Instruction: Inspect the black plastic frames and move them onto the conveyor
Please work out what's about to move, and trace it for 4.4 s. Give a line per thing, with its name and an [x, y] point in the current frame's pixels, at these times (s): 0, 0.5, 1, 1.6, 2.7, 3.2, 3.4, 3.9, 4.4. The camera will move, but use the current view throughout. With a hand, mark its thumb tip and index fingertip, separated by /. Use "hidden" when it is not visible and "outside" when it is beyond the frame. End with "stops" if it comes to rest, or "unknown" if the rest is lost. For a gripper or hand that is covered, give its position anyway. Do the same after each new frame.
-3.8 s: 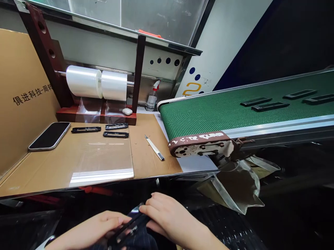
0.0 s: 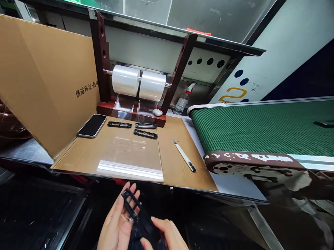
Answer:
black plastic frame: [134, 208] [135, 211] [133, 203] [135, 204] hidden [82, 214] [83, 215] [87, 214] [87, 215]
left hand: [123, 194]/[126, 184] [122, 191]/[128, 179] [123, 189]/[126, 176] [120, 191]/[127, 178] [63, 209]/[75, 197] [52, 203]/[72, 193] [53, 203]/[73, 193] [65, 201]/[78, 192] [74, 201]/[77, 189]

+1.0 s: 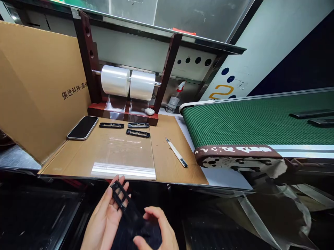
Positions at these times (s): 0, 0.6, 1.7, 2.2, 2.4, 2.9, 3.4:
black plastic frame: [124, 202] [127, 203] hidden [72, 218] [74, 219] [78, 218] [78, 218]
left hand: [115, 189]/[118, 176] [112, 191]/[118, 178] [53, 215]/[66, 202] [39, 209]/[62, 197] [40, 210]/[64, 197] [54, 207]/[69, 196] [65, 206]/[68, 193]
right hand: [137, 230]/[143, 211] [134, 221]/[140, 203] unknown

